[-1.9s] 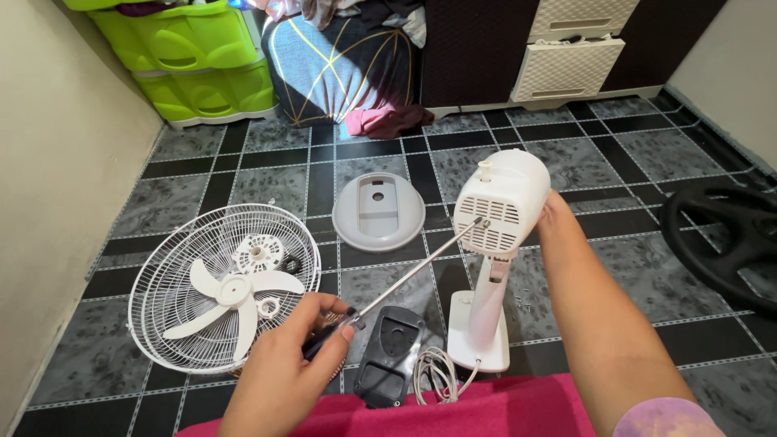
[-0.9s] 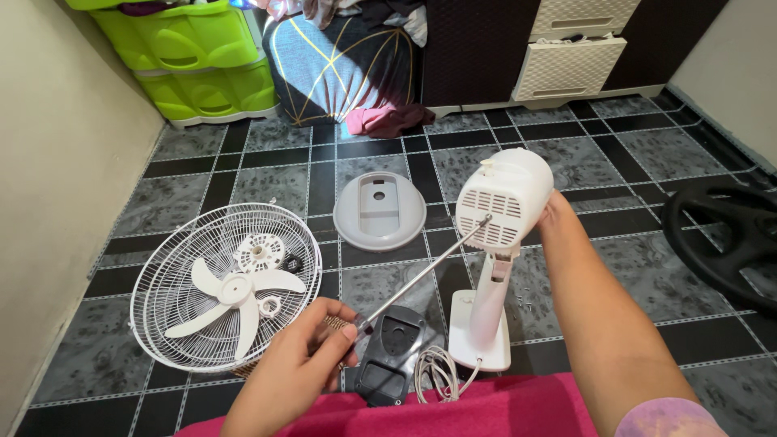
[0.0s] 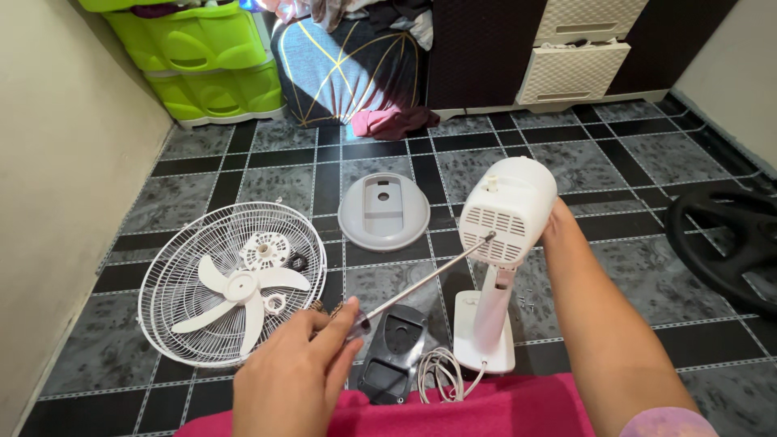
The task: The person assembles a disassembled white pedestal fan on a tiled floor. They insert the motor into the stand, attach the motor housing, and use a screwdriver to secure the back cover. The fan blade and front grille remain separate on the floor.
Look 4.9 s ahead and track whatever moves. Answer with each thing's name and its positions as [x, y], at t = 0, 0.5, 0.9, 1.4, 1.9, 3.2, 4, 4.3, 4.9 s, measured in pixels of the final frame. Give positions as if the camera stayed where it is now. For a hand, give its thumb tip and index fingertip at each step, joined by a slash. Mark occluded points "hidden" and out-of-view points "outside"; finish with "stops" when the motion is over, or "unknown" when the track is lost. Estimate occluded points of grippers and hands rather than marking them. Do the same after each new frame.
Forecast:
long screwdriver with dark handle: [398, 297] [403, 291] [423, 278] [440, 268] [444, 251] [441, 243] [493, 274] [483, 288] [465, 322]
white fan motor and stand with cord: [504, 257] [505, 248] [514, 247] [523, 245] [519, 240] [526, 235] [529, 243] [530, 247] [546, 269]
left hand: [356, 345]/[355, 297] [374, 329]/[364, 304] [383, 327]/[400, 273] [398, 329]/[437, 276] [411, 303]/[419, 262] [402, 283]/[425, 246] [462, 353]/[466, 321] [442, 349]/[442, 281] [429, 385]/[425, 322]
right hand: [531, 170]/[501, 176] [541, 170]/[510, 176] [551, 167]/[518, 173] [557, 166]/[522, 172] [556, 165]/[521, 172] [618, 185]/[566, 173] [550, 179]/[541, 181] [557, 186]/[546, 184] [579, 208]/[588, 205]

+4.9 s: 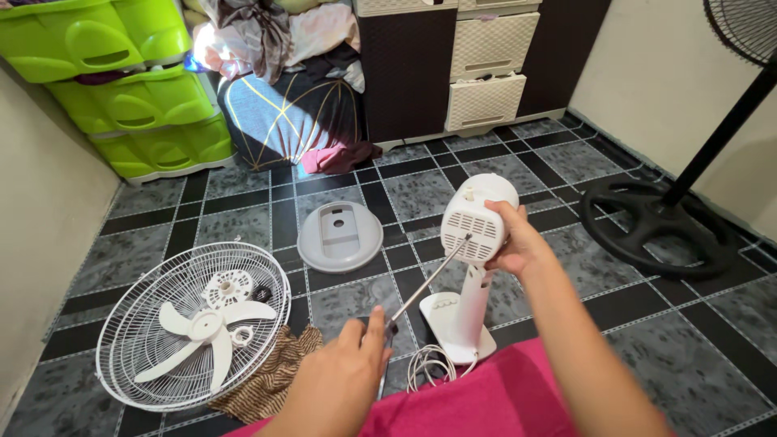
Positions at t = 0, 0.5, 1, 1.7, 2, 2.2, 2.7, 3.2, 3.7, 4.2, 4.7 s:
long screwdriver with dark handle: [410, 301] [429, 324] [422, 327] [394, 242] [407, 220] [400, 210] [380, 148] [374, 178] [361, 176] [376, 173] [383, 178]
white fan motor and stand with cord: [477, 260] [472, 268] [478, 278] [473, 280] [480, 280] [478, 271] [443, 230] [441, 227] [434, 235] [449, 231] [458, 239]
left hand: [387, 358]/[378, 307] [395, 397]/[397, 335] [360, 406]/[383, 340] [392, 297]/[381, 286] [448, 247]/[439, 252] [442, 241]/[437, 247] [422, 196]/[410, 191] [454, 225]/[394, 200] [429, 226]/[386, 196] [457, 223]/[396, 197] [458, 232]/[414, 206]
right hand: [490, 205]/[501, 204] [488, 212]/[473, 211] [493, 216]/[468, 222] [493, 219]/[474, 223] [513, 225]/[481, 231] [510, 262]/[497, 222] [462, 228]/[448, 200] [459, 231]/[457, 204] [460, 194]/[458, 180] [455, 196]/[446, 195] [462, 200]/[451, 201]

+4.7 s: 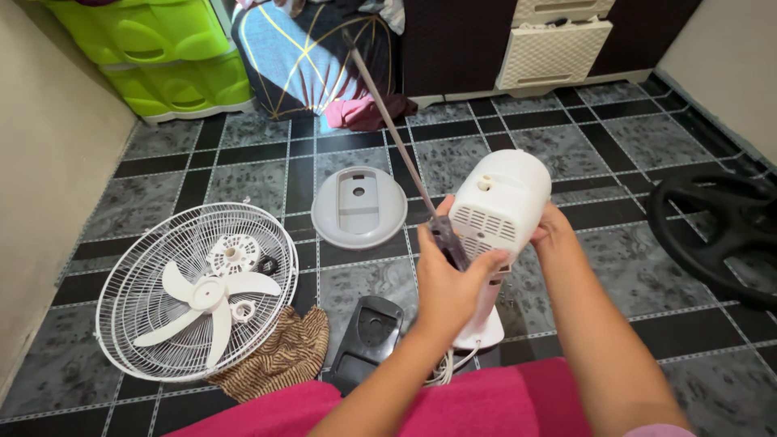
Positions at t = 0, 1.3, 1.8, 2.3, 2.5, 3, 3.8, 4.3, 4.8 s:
long screwdriver with dark handle: [409, 165] [394, 151] [363, 169] [325, 236] [341, 267] [354, 286] [364, 275] [350, 261] [349, 257]
white fan motor and stand with cord: [498, 243] [506, 248] [455, 229] [427, 239] [426, 259] [432, 266] [444, 263] [438, 262] [451, 268]
left hand: [502, 254]/[446, 206] [447, 206]/[436, 202] [389, 184]/[411, 180] [354, 240]/[368, 232] [365, 277]/[377, 267] [385, 301]/[386, 296] [392, 290]/[391, 284] [375, 269]/[374, 259] [375, 268]/[371, 260]
right hand: [510, 185]/[496, 183] [491, 267]/[565, 194] [433, 261]/[467, 205] [436, 256]/[424, 216] [450, 275]/[419, 233] [444, 272]/[419, 242] [441, 284]/[435, 248] [434, 278]/[443, 251] [455, 259]/[425, 256]

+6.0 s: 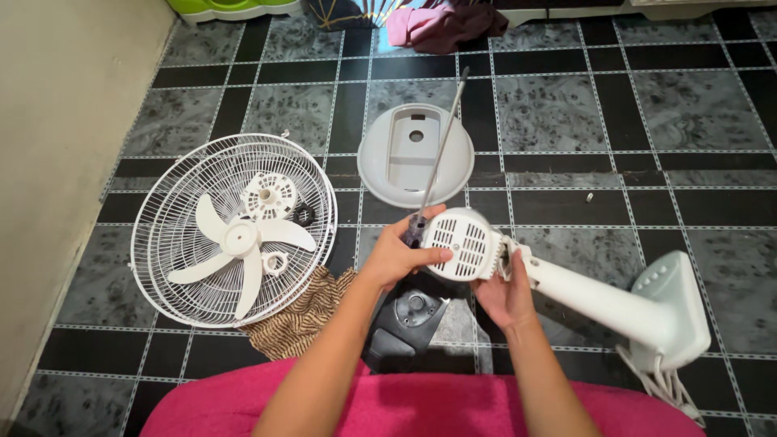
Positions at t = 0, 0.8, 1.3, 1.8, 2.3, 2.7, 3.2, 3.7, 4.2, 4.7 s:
long screwdriver with dark handle: [435, 170] [392, 242] [437, 203] stops
white fan motor and stand with cord: [516, 257] [510, 259] [507, 254] [504, 253] [494, 265] stops
left hand: [450, 257]/[445, 212] [396, 269]/[379, 256] [462, 309]/[427, 218] [448, 290]/[441, 205] [433, 297]/[426, 210] [433, 295]/[425, 207] [429, 298]/[429, 217] [436, 295]/[425, 209] [424, 297]/[410, 214] [425, 294]/[412, 213]
right hand: [520, 253]/[489, 239] [523, 239]/[490, 235] [525, 233]/[484, 230] [519, 242]/[473, 236] [489, 250]/[462, 246] [492, 248]/[459, 243] [492, 246]/[457, 240] [477, 245]/[453, 238] [472, 247]/[451, 238] [463, 252]/[447, 243]

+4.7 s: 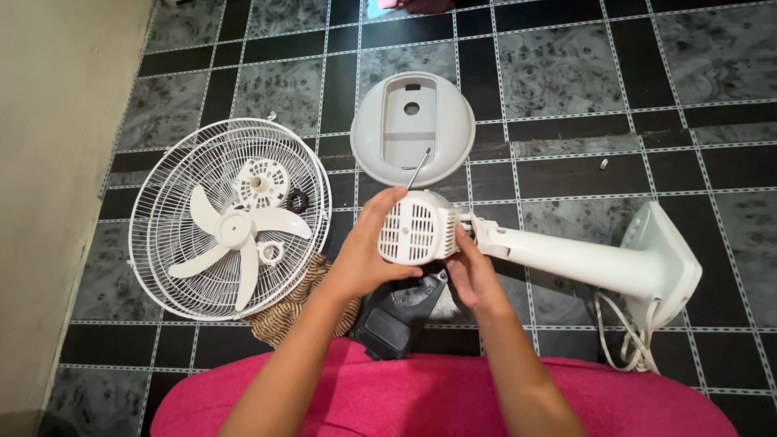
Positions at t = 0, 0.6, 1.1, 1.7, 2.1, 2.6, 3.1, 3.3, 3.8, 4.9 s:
white fan motor and stand with cord: [489, 238] [499, 238] [526, 239] [526, 235] [534, 237] [533, 253] [505, 241] [506, 239] [544, 249] [501, 221]
left hand: [419, 275]/[401, 190] [447, 273]/[409, 168] [451, 290]/[431, 178] [461, 286]/[428, 166] [476, 288]/[436, 178] [463, 317]/[431, 203] [445, 282]/[405, 185] [444, 282]/[404, 188] [472, 327]/[444, 219] [397, 250]/[417, 244]
right hand: [462, 227]/[445, 218] [489, 218]/[459, 207] [509, 220]/[478, 209] [544, 236]/[490, 206] [502, 266]/[476, 240] [466, 268]/[444, 248] [454, 263]/[433, 251] [445, 302]/[435, 274] [445, 280]/[444, 261] [421, 260]/[421, 244]

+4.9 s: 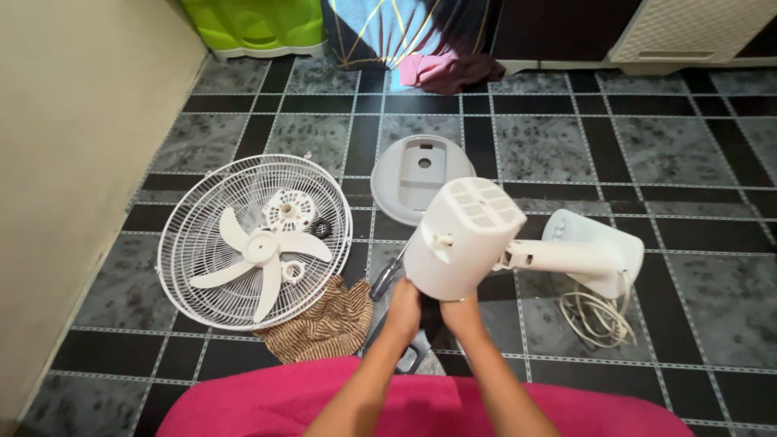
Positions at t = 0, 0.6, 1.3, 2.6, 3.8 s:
white fan motor and stand with cord: [507, 252] [487, 273] [479, 280] [501, 266] [490, 268]
left hand: [415, 271]/[432, 269] [422, 280]/[430, 266] [411, 283]/[416, 268] [430, 274]/[434, 262] [430, 281]/[433, 266]
right hand: [435, 282]/[435, 268] [444, 308]/[456, 210] [439, 322]/[447, 232] [465, 307]/[481, 211] [487, 252]/[484, 245]

